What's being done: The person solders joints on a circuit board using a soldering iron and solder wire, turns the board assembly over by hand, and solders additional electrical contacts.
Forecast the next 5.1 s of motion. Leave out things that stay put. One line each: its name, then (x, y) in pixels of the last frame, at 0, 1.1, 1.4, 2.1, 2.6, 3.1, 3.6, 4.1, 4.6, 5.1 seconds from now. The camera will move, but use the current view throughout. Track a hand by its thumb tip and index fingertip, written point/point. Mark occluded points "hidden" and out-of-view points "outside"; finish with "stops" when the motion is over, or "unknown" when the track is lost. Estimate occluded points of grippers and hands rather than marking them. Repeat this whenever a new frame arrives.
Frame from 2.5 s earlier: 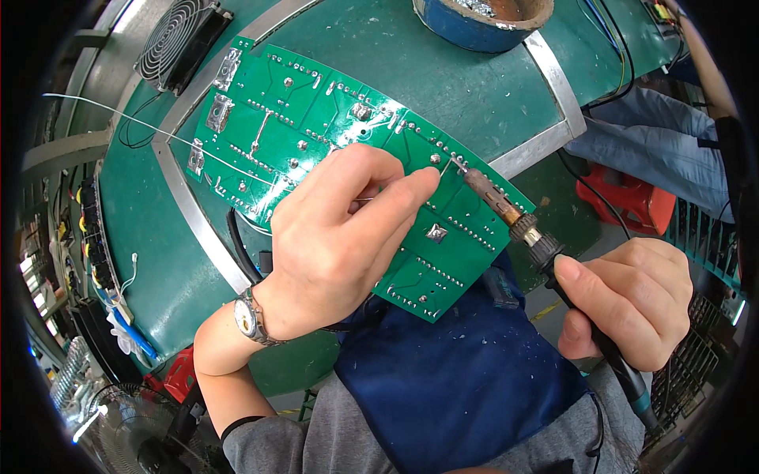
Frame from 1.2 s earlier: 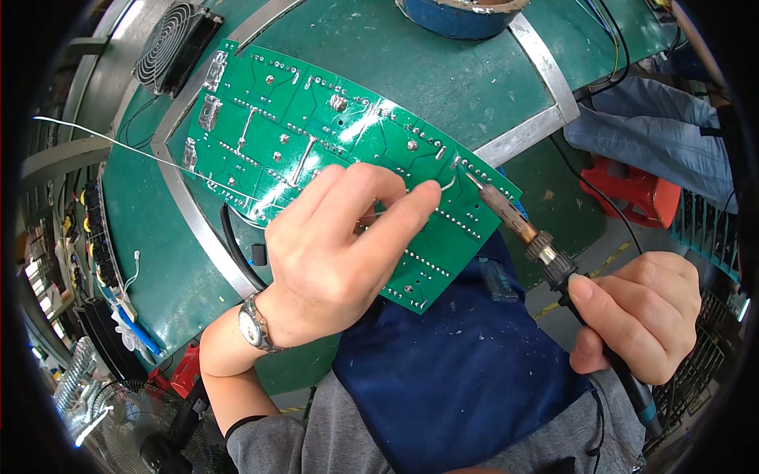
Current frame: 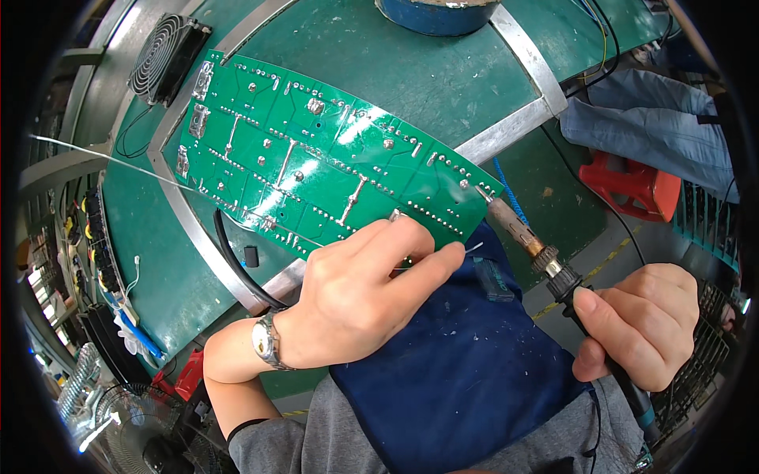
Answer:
soldering iron: (565, 282) (561, 40) (405, 32) (308, 61) (321, 76) (348, 75) (349, 91) (380, 109) (412, 110) (415, 139)
solder wire: (213, 199) (136, 179) (137, 184) (155, 179) (160, 173) (164, 184) (166, 178) (172, 174) (173, 180) (183, 171)
left hand: (420, 268)/(442, 247) (273, 136)/(273, 110) (231, 117)/(224, 101) (236, 115)/(228, 94) (257, 125)/(249, 98) (260, 136)/(252, 107) (265, 134)/(260, 102) (282, 152)/(285, 113) (283, 153)/(283, 117) (297, 157)/(310, 116)
right hand: (576, 337)/(581, 294) (588, 55)/(569, 19) (446, 26)/outside (318, 55)/(312, 24) (331, 74)/(335, 42) (352, 77)/(380, 39) (376, 100)/(366, 60) (411, 131)/(401, 78) (448, 147)/(446, 79) (450, 180)/(440, 130)

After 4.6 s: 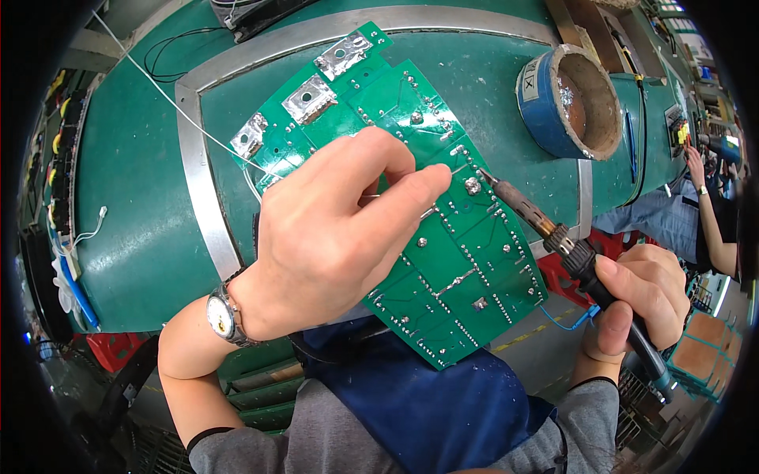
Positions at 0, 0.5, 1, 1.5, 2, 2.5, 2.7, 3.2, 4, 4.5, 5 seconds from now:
soldering iron: (579, 261) (559, 270) (575, 294) (562, 296) (572, 308) (563, 310) (562, 305) (579, 318) (560, 320) (566, 334) (567, 334)
solder wire: (231, 152) (253, 146) (253, 158) (272, 150) (276, 163) (287, 165) (283, 172) (277, 221) (295, 207) (306, 213) (307, 219)
left hand: (397, 194)/(440, 171) (404, 202)/(462, 184) (413, 227)/(453, 204) (420, 241)/(464, 206) (414, 265)/(465, 228) (417, 246)/(471, 216) (419, 242)/(471, 221) (443, 281)/(479, 266) (444, 258)/(484, 244) (452, 279)/(489, 262) (444, 283)/(488, 262)
right hand: (603, 306)/(604, 256) (576, 310)/(578, 274) (589, 334)/(594, 297) (566, 339)/(577, 298) (584, 353)/(587, 313) (571, 352)/(576, 317) (573, 342)/(579, 308) (586, 356)/(591, 322) (569, 361)/(574, 330) (575, 374)/(578, 343) (573, 378)/(580, 344)

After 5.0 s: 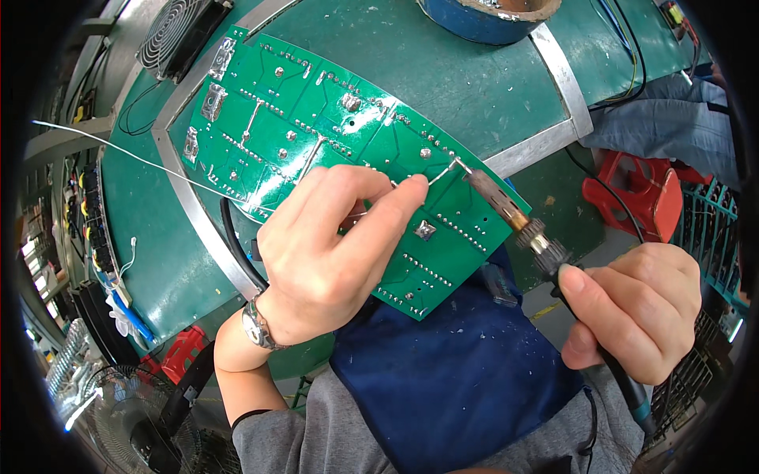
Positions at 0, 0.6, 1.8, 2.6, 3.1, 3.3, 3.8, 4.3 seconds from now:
soldering iron: (553, 261) (563, 276) (573, 288) (583, 300) (650, 226) (626, 91) (614, 214) (574, 225)
solder wire: (208, 188) (231, 184) (272, 198) (298, 202) (237, 213) (187, 210) (178, 196) (192, 191)
left hand: (385, 220)/(416, 183) (405, 236)/(437, 193) (430, 229)/(462, 199) (461, 240)/(487, 224) (410, 228)/(439, 205) (382, 208)/(401, 182) (377, 192)/(399, 164) (387, 193)/(408, 163)
right hand: (572, 331)/(580, 275) (582, 328)/(584, 288) (586, 337)/(591, 295) (586, 353)/(593, 313) (663, 243)/(659, 195) (632, 92)/(624, 59) (657, 255)/(649, 183) (614, 263)/(598, 206)

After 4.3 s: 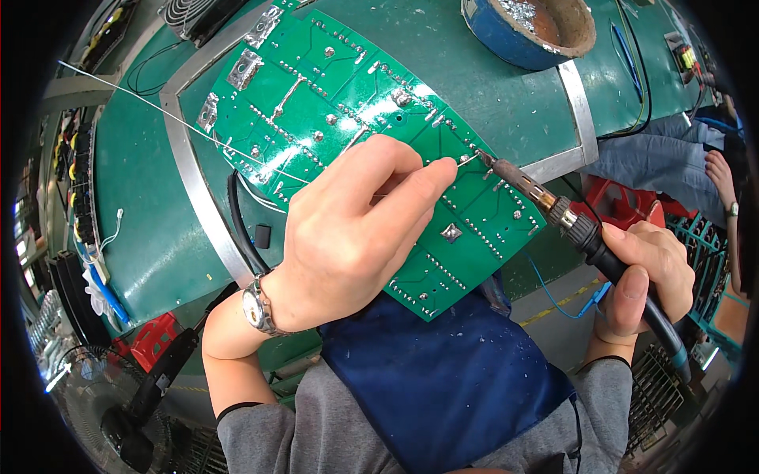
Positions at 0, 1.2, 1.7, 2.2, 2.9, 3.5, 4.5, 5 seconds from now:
soldering iron: (589, 239) (590, 175) (564, 172) (595, 150) (573, 160) (565, 188) (618, 245) (609, 248)
solder wire: (237, 152) (123, 125) (123, 125) (123, 125) (123, 125) (123, 125) (164, 195) (250, 221)
large green circuit board: (370, 147) (370, 147) (369, 157) (378, 152) (367, 159) (380, 138) (389, 129) (389, 129)
left hand: (417, 193)/(447, 166) (212, 138)/(198, 112) (196, 112)/(201, 96) (180, 114)/(193, 95) (183, 134)/(192, 115) (206, 60)/(219, 47) (207, 202)/(209, 208) (422, 276)/(433, 261)
right hand: (622, 274)/(609, 226) (557, 234)/(583, 180) (514, 216)/(553, 182) (553, 186)/(585, 153) (531, 194)/(561, 166) (518, 215)/(550, 193) (655, 274)/(637, 222) (650, 252)/(624, 226)

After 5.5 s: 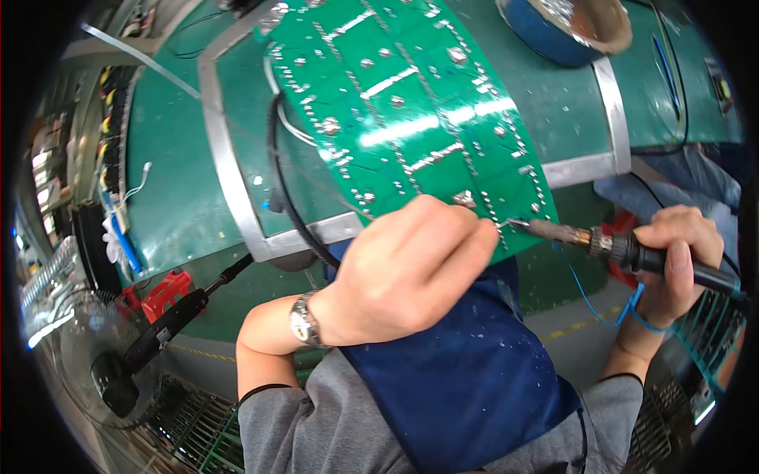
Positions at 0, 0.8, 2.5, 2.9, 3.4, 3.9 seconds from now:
soldering iron: (629, 251) (664, 107) (630, 129) (629, 131) (624, 130) (627, 123)
solder wire: (255, 139) (296, 201) (165, 11) stops
left hand: (457, 252)/(479, 228) (326, 195)/(311, 149) outside outside outside unknown
right hand: (670, 250)/(645, 230) (684, 131)/(674, 107) (660, 151)/(640, 128) (657, 148)/(634, 124) (658, 152)/(634, 129) (654, 138)/(630, 113)

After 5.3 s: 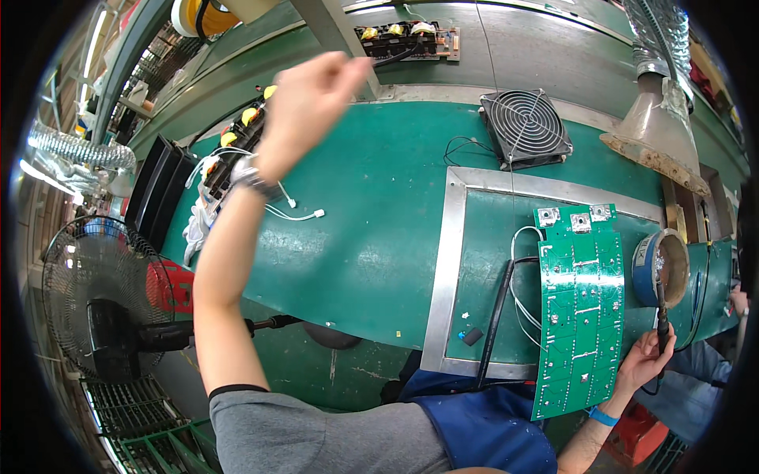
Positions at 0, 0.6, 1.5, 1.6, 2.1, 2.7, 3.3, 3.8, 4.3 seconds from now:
soldering iron: (663, 326) (656, 336) (660, 319) (661, 318) (664, 321) (671, 340) (648, 362) (641, 326) (673, 316)
solder wire: (504, 136) (504, 136) (504, 136) (504, 136) (497, 204) (482, 283) (452, 223) (443, 228) (441, 232)
board assembly with yellow transformers: (403, 44) (400, 42) (367, 152) (356, 175) (344, 208) stops
left hand: (360, 74)/(339, 85) (427, 31)/(421, 31) (304, 146)/(302, 146) (284, 184)/(281, 185) (465, 321)/(485, 305) (504, 347)/(514, 341) (524, 310)/(544, 300) (521, 292)/(541, 280) (513, 282)/(534, 269)
right hand: (673, 338)/(667, 320) (668, 348)/(661, 333) (672, 334)/(665, 316) (672, 334)/(665, 316) (676, 336)/(668, 316) (681, 352)/(683, 335) (668, 368)/(661, 352) (664, 322)/(650, 313) (691, 323)/(686, 308)

